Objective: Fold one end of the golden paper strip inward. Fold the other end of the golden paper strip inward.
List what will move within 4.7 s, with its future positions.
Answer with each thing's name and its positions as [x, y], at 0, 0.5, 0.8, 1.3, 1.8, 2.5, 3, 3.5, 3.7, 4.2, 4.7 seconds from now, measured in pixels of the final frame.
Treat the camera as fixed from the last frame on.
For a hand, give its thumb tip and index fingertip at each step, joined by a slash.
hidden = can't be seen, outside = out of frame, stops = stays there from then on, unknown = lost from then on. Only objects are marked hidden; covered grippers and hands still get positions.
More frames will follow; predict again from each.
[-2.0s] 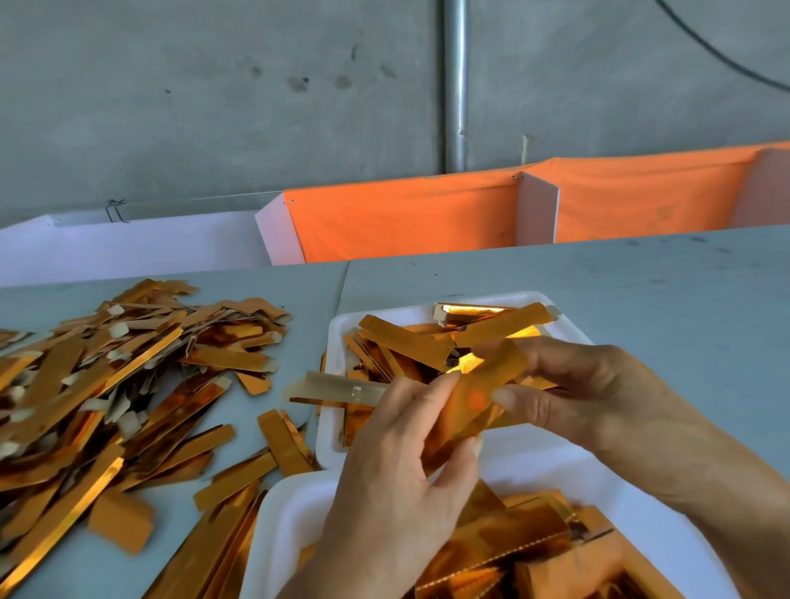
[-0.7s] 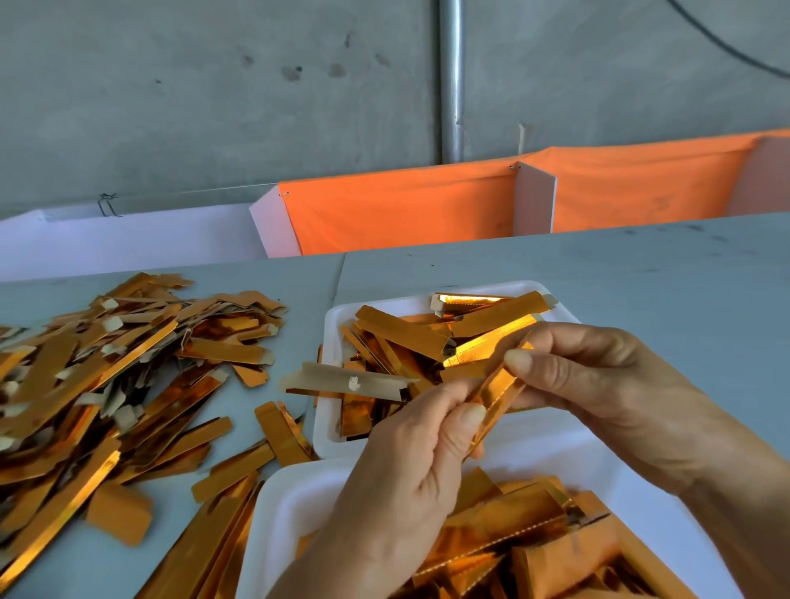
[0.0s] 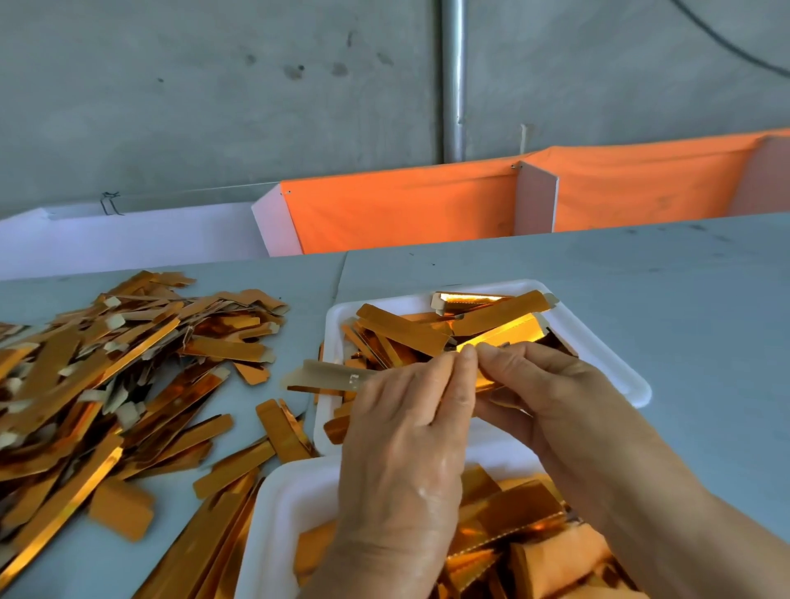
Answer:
golden paper strip: [475, 385] [474, 382] [475, 383] [475, 382] [484, 388] [476, 381] [482, 388] [488, 393] [487, 395] [482, 402] [486, 405]
left hand: [449, 417]/[458, 357] [451, 442]/[454, 366] [489, 410]/[483, 319] [461, 395]/[481, 325] [486, 405]/[501, 337] [486, 399]/[495, 330] [476, 414]/[497, 341] [475, 425]/[495, 349] [474, 426]/[493, 353] [492, 421]/[504, 375] [484, 418]/[508, 380]
right hand: [487, 352]/[466, 379] [482, 352]/[457, 376] [498, 347]/[481, 360] [523, 360]/[505, 351] [513, 361]/[504, 372] [528, 384]/[499, 369] [518, 375]/[508, 366] [512, 383]/[503, 368] [517, 385]/[506, 369] [518, 386]/[504, 374] [523, 376]/[504, 373]

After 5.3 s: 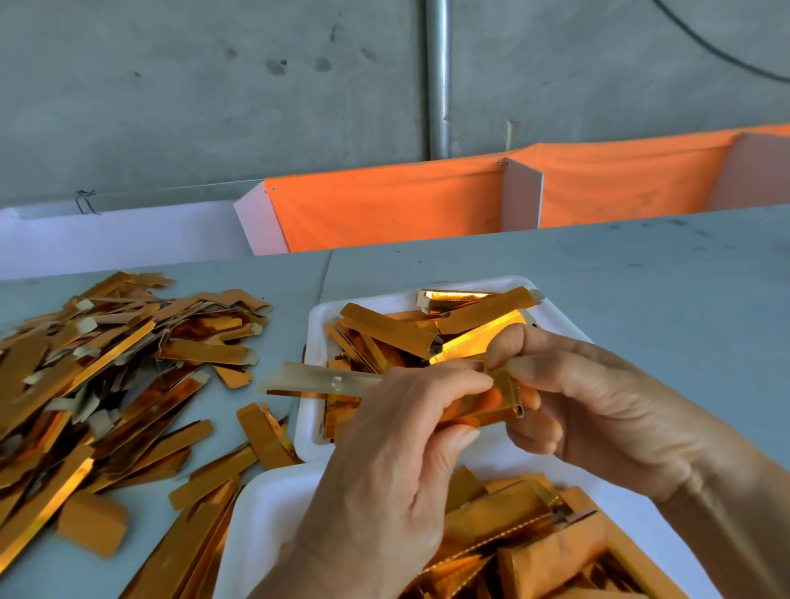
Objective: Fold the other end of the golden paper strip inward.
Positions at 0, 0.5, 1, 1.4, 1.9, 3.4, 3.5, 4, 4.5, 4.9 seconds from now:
golden paper strip: [467, 409] [471, 408] [473, 380] [436, 405] [447, 392] [449, 404] [449, 408] [441, 410] [440, 415] [443, 424]
left hand: [479, 427]/[502, 374] [487, 425]/[505, 379] [454, 437]/[476, 305] [446, 401]/[441, 330] [434, 399]/[449, 327] [492, 433]/[479, 372] [497, 431]/[482, 372] [492, 422]/[481, 371] [487, 430]/[488, 375] [507, 444]/[495, 389]
right hand: [514, 378]/[495, 372] [517, 376]/[486, 378] [501, 411]/[456, 389] [432, 462]/[452, 420] [456, 361]/[457, 356] [501, 365]/[485, 365] [507, 371]/[486, 361] [496, 367]/[489, 373] [509, 400]/[481, 392] [490, 422]/[498, 407]

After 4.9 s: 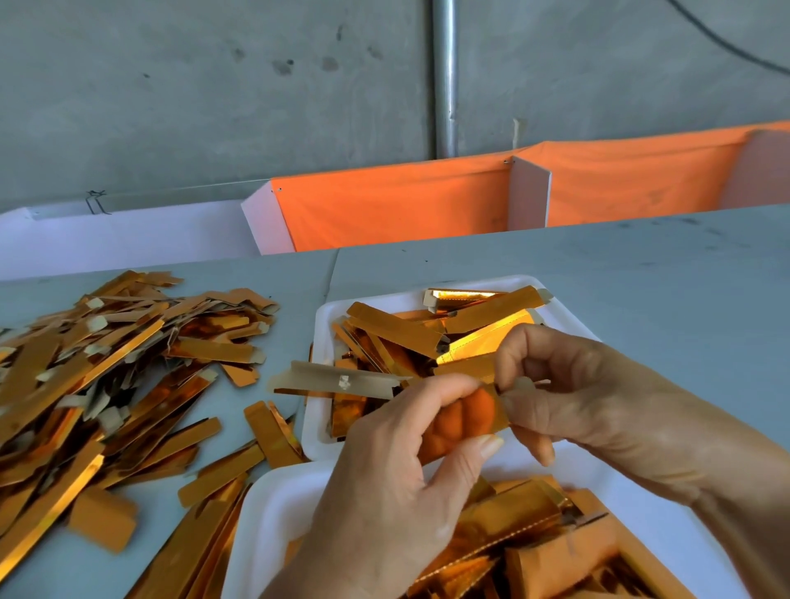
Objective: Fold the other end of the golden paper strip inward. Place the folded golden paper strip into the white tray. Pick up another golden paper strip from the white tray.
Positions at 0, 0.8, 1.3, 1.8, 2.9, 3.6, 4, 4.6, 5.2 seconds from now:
golden paper strip: [452, 424] [454, 428] [456, 427] [462, 431] [460, 431] [516, 524] hidden hidden hidden
golden paper strip: hidden hidden hidden hidden hidden [467, 405] [453, 408] [479, 323] [472, 404]
left hand: [517, 445]/[505, 389] [513, 457]/[511, 407] [510, 448]/[488, 387] [520, 467]/[496, 400] [520, 444]/[506, 409] [629, 553]/[598, 460] [549, 553]/[520, 541] [451, 390]/[453, 354] [495, 420]/[500, 364]
right hand: [499, 422]/[508, 407] [497, 412]/[491, 399] [506, 406]/[486, 395] [500, 414]/[485, 396] [524, 420]/[489, 404] [491, 373]/[479, 363] [459, 397]/[461, 389] [475, 299]/[469, 320] [480, 342]/[471, 362]

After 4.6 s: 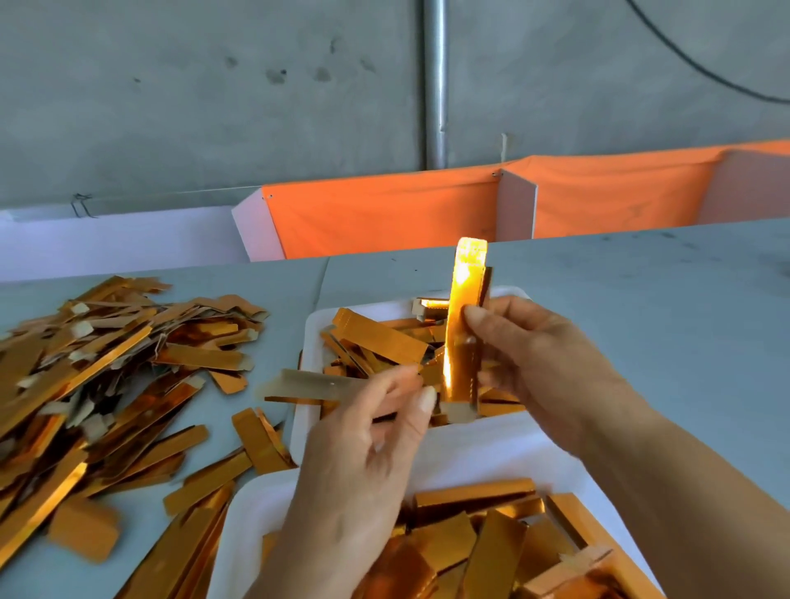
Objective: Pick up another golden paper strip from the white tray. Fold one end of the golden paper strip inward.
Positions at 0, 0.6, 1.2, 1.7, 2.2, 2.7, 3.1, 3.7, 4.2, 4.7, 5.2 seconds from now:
golden paper strip: [464, 331] [456, 409] [472, 383] [444, 397] [459, 432] [451, 398] [470, 397] [441, 405] [442, 412] [441, 409] [453, 404]
left hand: [436, 395]/[439, 361] [478, 424]/[483, 370] [495, 438]/[468, 373] [436, 398]/[447, 325] [459, 413]/[479, 383] [465, 416]/[448, 330] [475, 434]/[481, 361] [456, 435]/[459, 394] [455, 439]/[460, 387] [442, 461]/[438, 403] [455, 438]/[451, 413]
right hand: [460, 308]/[455, 328] [464, 349]/[456, 369] [464, 332]/[465, 335] [466, 360]/[463, 349] [488, 398]/[490, 393] [482, 361]/[469, 365] [492, 381]/[492, 370] [491, 396]/[471, 385] [483, 417]/[439, 418] [458, 424]/[431, 422] [443, 430]/[410, 432]

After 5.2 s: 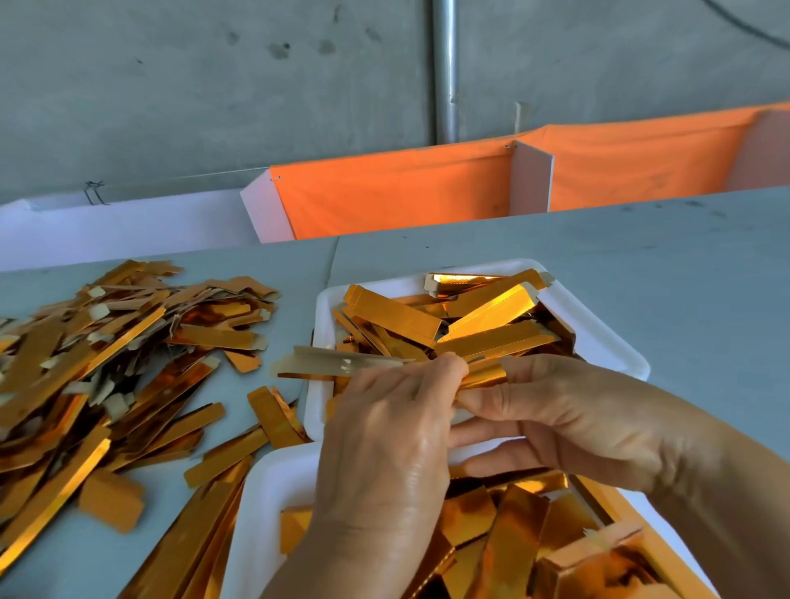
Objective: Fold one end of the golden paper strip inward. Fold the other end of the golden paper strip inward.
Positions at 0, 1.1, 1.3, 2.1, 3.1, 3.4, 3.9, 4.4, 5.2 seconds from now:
golden paper strip: [469, 377] [461, 367] [461, 369] [473, 377] [467, 370] [469, 374] [463, 379] [473, 379] [454, 394]
left hand: [471, 411]/[466, 387] [451, 384]/[478, 322] [456, 386]/[476, 319] [477, 403]/[499, 326] [450, 399]/[481, 326] [461, 392]/[492, 319] [467, 406]/[492, 346] [447, 405]/[483, 356] [486, 422]/[502, 351]
right hand: [459, 404]/[424, 406] [515, 358]/[491, 344] [510, 347]/[485, 347] [501, 355]/[489, 357] [514, 337]/[479, 350] [501, 360]/[480, 358] [501, 369]/[486, 357] [493, 368]/[481, 357] [511, 344]/[500, 361]

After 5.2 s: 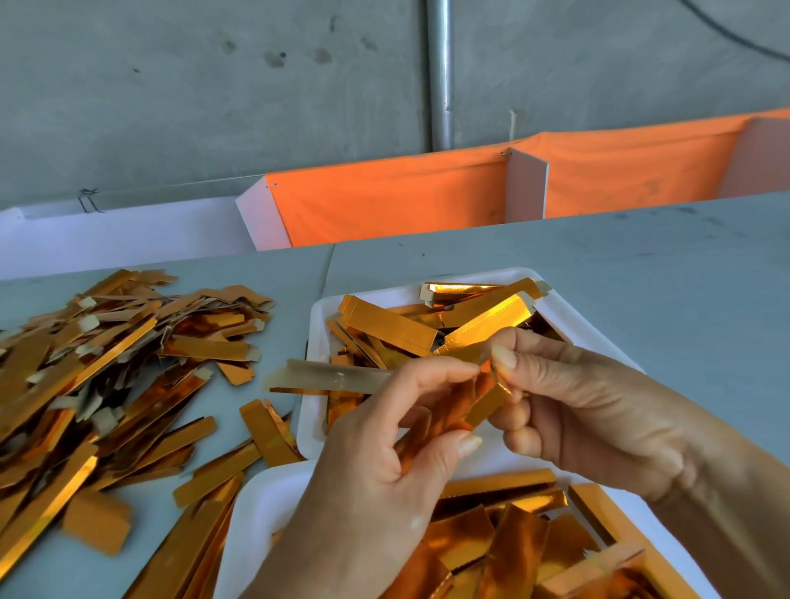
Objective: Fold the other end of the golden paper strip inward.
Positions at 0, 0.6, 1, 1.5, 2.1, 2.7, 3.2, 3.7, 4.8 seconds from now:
golden paper strip: [451, 414] [443, 399] [446, 354] [429, 370] [463, 392] [466, 378] [462, 376] [476, 380] [476, 392]
left hand: [484, 443]/[499, 369] [463, 426]/[490, 375] [428, 411]/[478, 371] [463, 404]/[443, 353] [444, 408]/[463, 326] [473, 413]/[458, 316] [473, 419]/[454, 311] [478, 424]/[470, 322] [467, 415]/[459, 337]
right hand: [508, 363]/[497, 379] [529, 377]/[479, 379] [491, 405]/[480, 409] [450, 466]/[458, 433] [473, 375]/[468, 355] [469, 381]/[475, 357] [463, 369]/[477, 354] [487, 376]/[484, 371] [492, 373]/[452, 390]

